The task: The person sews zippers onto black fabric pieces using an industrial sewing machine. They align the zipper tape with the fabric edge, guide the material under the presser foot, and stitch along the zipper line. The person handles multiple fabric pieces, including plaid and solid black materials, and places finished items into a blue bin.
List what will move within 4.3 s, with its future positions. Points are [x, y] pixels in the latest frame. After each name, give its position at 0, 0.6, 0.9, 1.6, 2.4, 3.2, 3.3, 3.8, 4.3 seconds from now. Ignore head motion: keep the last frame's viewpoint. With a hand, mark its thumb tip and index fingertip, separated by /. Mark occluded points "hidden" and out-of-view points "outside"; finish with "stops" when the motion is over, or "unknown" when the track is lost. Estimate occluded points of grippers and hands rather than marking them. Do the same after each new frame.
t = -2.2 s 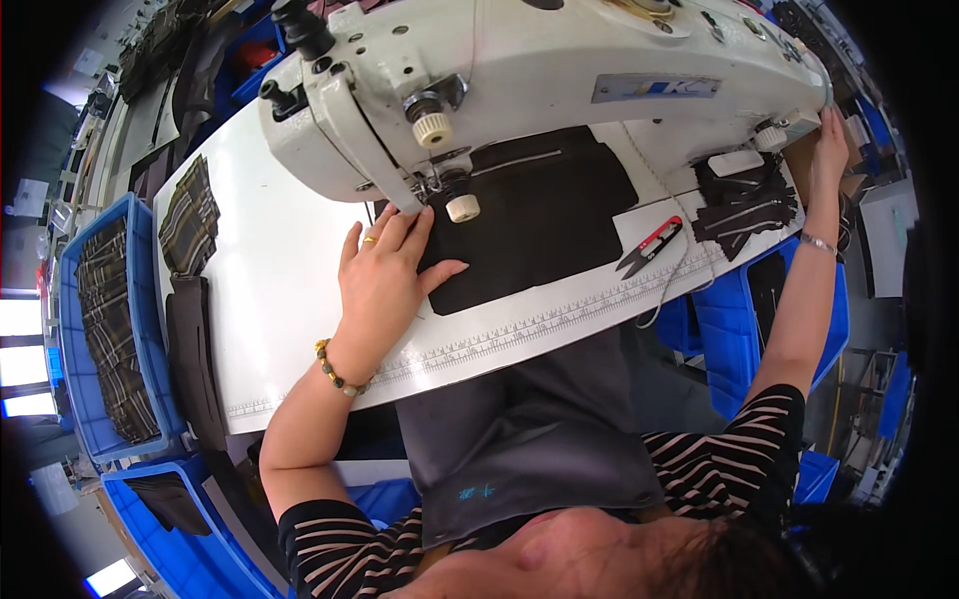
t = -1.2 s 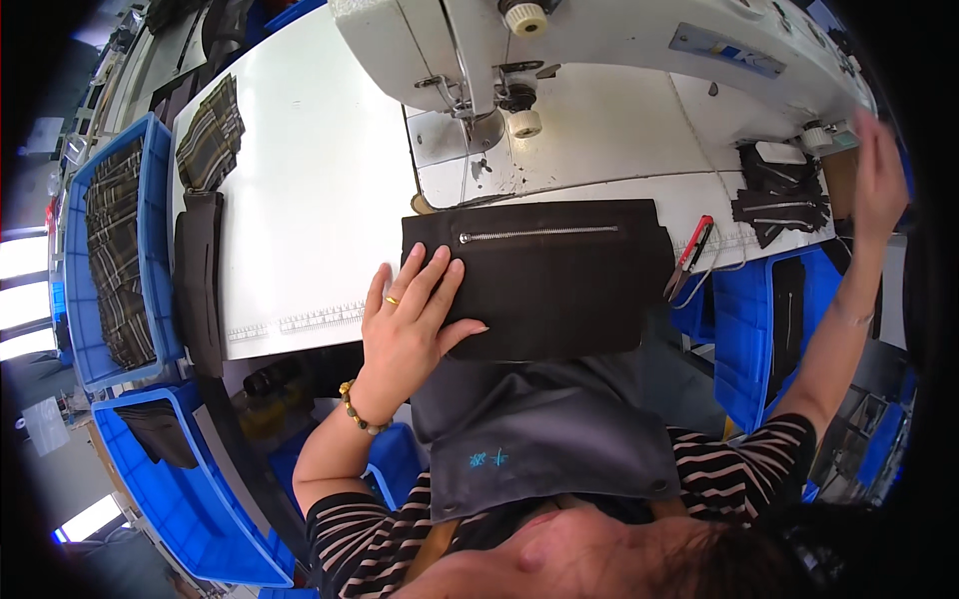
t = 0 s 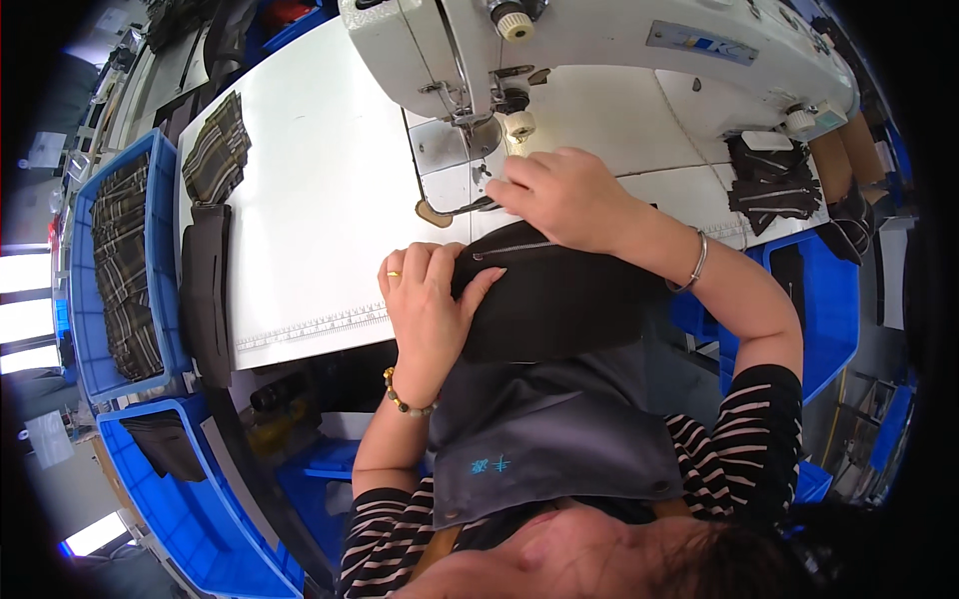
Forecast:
black fabric panel with sewn zipper: [551, 291] [554, 281] [555, 300] [588, 344] [792, 303] [792, 285] stops
red and black thread snips: [485, 204] [625, 154] [674, 140] stops
dark zipper with metal teeth: hidden hidden hidden hidden hidden [765, 201] [754, 189] [741, 287] [581, 278]
left hand: [494, 270]/[456, 249] [482, 275]/[462, 268] [468, 283]/[465, 264] [496, 323]/[482, 282] [458, 256]/[444, 229] [451, 253]/[447, 240] [455, 256]/[451, 242] [493, 252]/[482, 214] [256, 131]/[249, 136]
right hand: [516, 209]/[502, 191] [606, 170]/[606, 141] [610, 284]/[628, 283] [677, 368]/[694, 366] [831, 331]/[829, 318] [790, 222]/[788, 206] [782, 206]/[781, 188] [765, 235]/[769, 230] [605, 255]/[593, 249]

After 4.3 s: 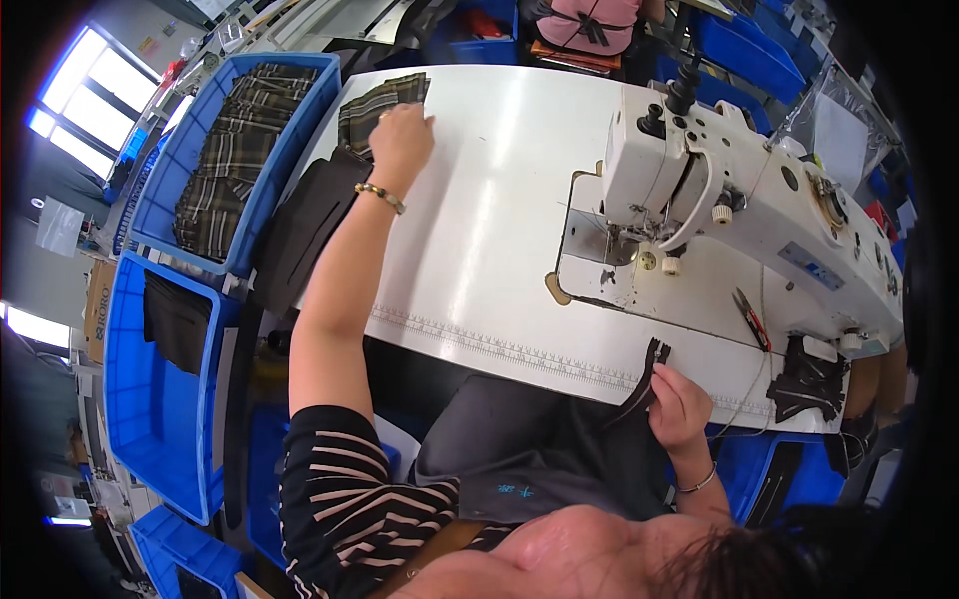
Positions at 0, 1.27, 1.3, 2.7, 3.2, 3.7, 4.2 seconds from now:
dark zipper with metal teeth: [640, 394] [626, 373] [628, 371] [628, 328] stops
plaid fabric piece: [375, 114] [581, 346] [583, 347] [595, 325] [598, 328] [601, 325] [611, 316]
left hand: [431, 121]/[420, 120] [532, 323]/[539, 304] [537, 327]/[542, 308] [562, 310]/[587, 282] [580, 316]/[605, 273] [583, 311]/[604, 270] [587, 294]/[605, 254]
right hand: [659, 385]/[656, 376] [616, 349]/[607, 325] [618, 344]/[609, 321] [627, 293]/[613, 270] [628, 304]/[614, 282] [629, 303]/[616, 277] [628, 283]/[618, 267]

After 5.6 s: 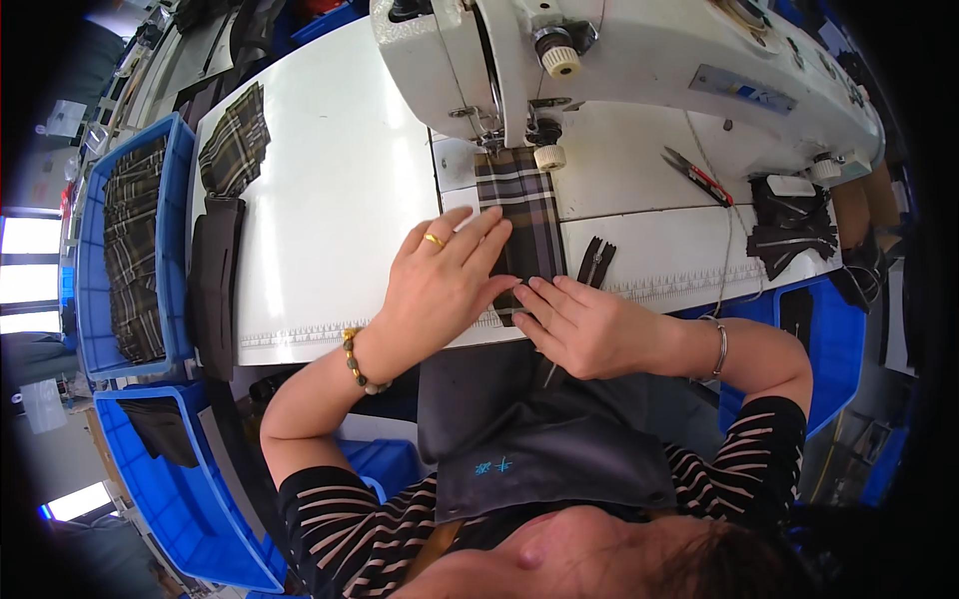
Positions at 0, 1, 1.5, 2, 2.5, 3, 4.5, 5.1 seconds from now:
dark zipper with metal teeth: [583, 288] [502, 250] [498, 244] [502, 240] [504, 238] [503, 238] [503, 220] [508, 235]
plaid fabric piece: [521, 234] [529, 239] [528, 237] [536, 240] [538, 247] [538, 249] [548, 214] [551, 223]
left hand: [507, 279]/[504, 229] [512, 275]/[497, 186] [506, 276]/[501, 200] [502, 285]/[497, 195] [506, 290]/[495, 195] [505, 288]/[493, 193] [509, 286]/[519, 254] [514, 320]/[530, 283]
right hand: [552, 342]/[532, 308] [535, 249]/[523, 231] [528, 251]/[519, 234] [545, 256]/[509, 191] [545, 270]/[508, 194] [545, 269]/[510, 190] [555, 316]/[537, 290] [540, 347]/[527, 323]

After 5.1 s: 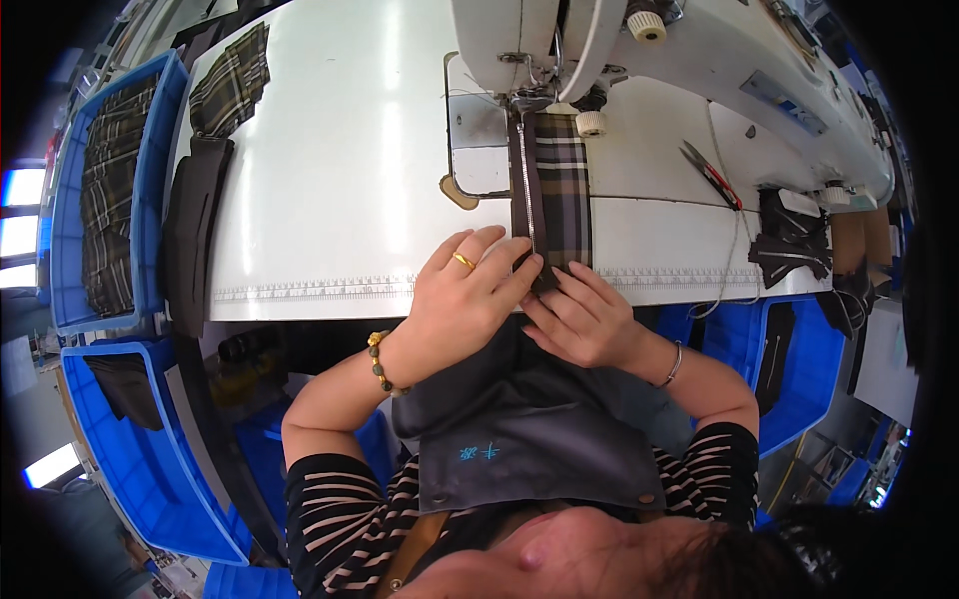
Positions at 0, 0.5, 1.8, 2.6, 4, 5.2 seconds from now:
dark zipper with metal teeth: [527, 199] [525, 199] [526, 212] [520, 213] [518, 240] [523, 215]
plaid fabric piece: [560, 196] [559, 196] [558, 213] [549, 218] [563, 271] [571, 268]
black fabric panel with slit: [195, 232] [195, 232] [195, 232] [290, 245] [468, 260] [471, 222]
left hand: [511, 292]/[533, 256] [514, 297]/[534, 268] [435, 262]/[423, 221] [303, 232]/[298, 191] [496, 192]/[511, 139] [499, 193]/[505, 146]
right hand: [533, 324]/[524, 297] [533, 325]/[527, 301] [537, 247]/[522, 166] [527, 255]/[517, 165] [539, 246]/[527, 188] [540, 249]/[524, 179]

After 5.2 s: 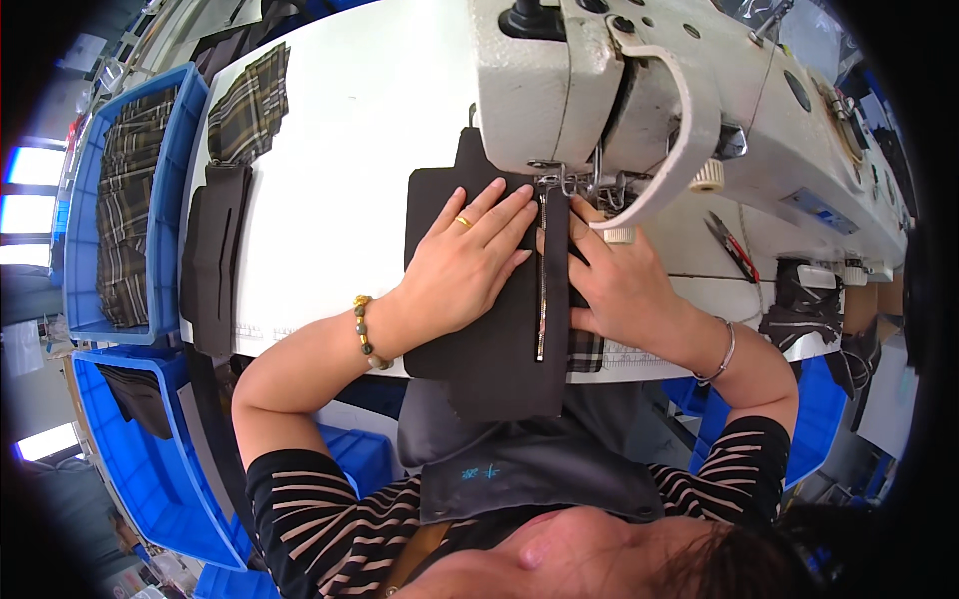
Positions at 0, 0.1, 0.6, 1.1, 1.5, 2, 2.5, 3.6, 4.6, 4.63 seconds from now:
dark zipper with metal teeth: [541, 279] [543, 279] [544, 278] [542, 280] [544, 279] [545, 277] [543, 276] [543, 259] stops
plaid fabric piece: [583, 335] [583, 336] [586, 336] [586, 338] [587, 339] [587, 323] [586, 323] [590, 227] [591, 267] [591, 267]
right hand: [554, 312]/[545, 243] [554, 312]/[546, 243] [551, 319]/[548, 245] [550, 318]/[546, 247] [557, 306]/[551, 250] [556, 276]/[557, 216] [549, 288]/[552, 223] [567, 312]/[553, 262] [553, 382]/[580, 387] [553, 381]/[579, 386]

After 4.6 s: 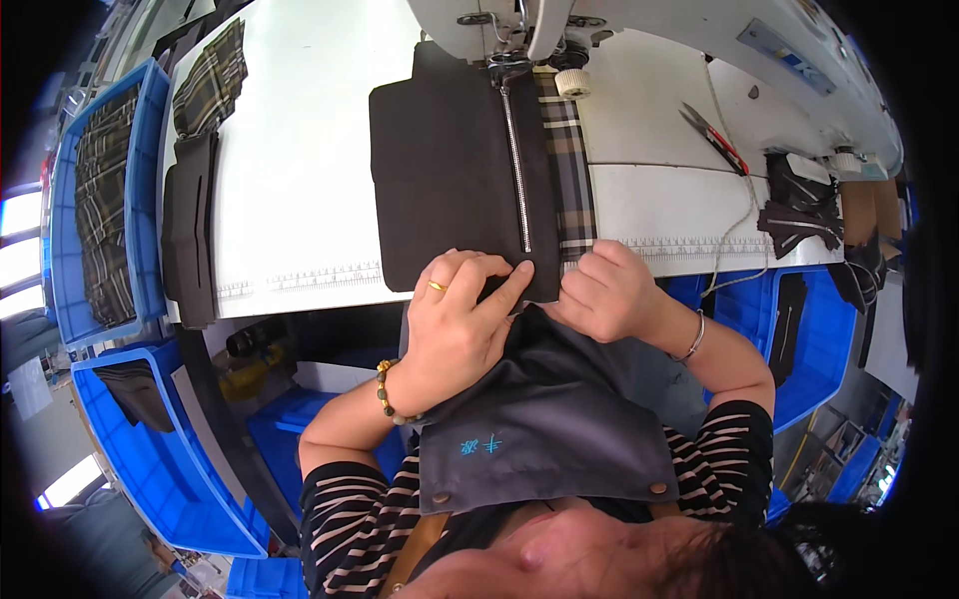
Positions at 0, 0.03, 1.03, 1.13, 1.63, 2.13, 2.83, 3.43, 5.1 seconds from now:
plaid fabric piece: [566, 168] [567, 167] [575, 214] [576, 214] [577, 212] [578, 218] [579, 225] [578, 224] [574, 165]
left hand: [504, 305]/[526, 269] [505, 305]/[526, 269] [507, 188]/[486, 109] [509, 201]/[486, 112] [515, 200]/[488, 114] [518, 202]/[492, 112] [517, 214]/[490, 115] [514, 216]/[494, 118] [528, 204]/[504, 111]
right hand: [546, 296]/[576, 298] [546, 295]/[574, 298] [518, 176]/[509, 93] [520, 179]/[511, 96] [522, 184]/[519, 99] [532, 187]/[515, 106] [528, 186]/[517, 117] [530, 189]/[513, 114] unknown

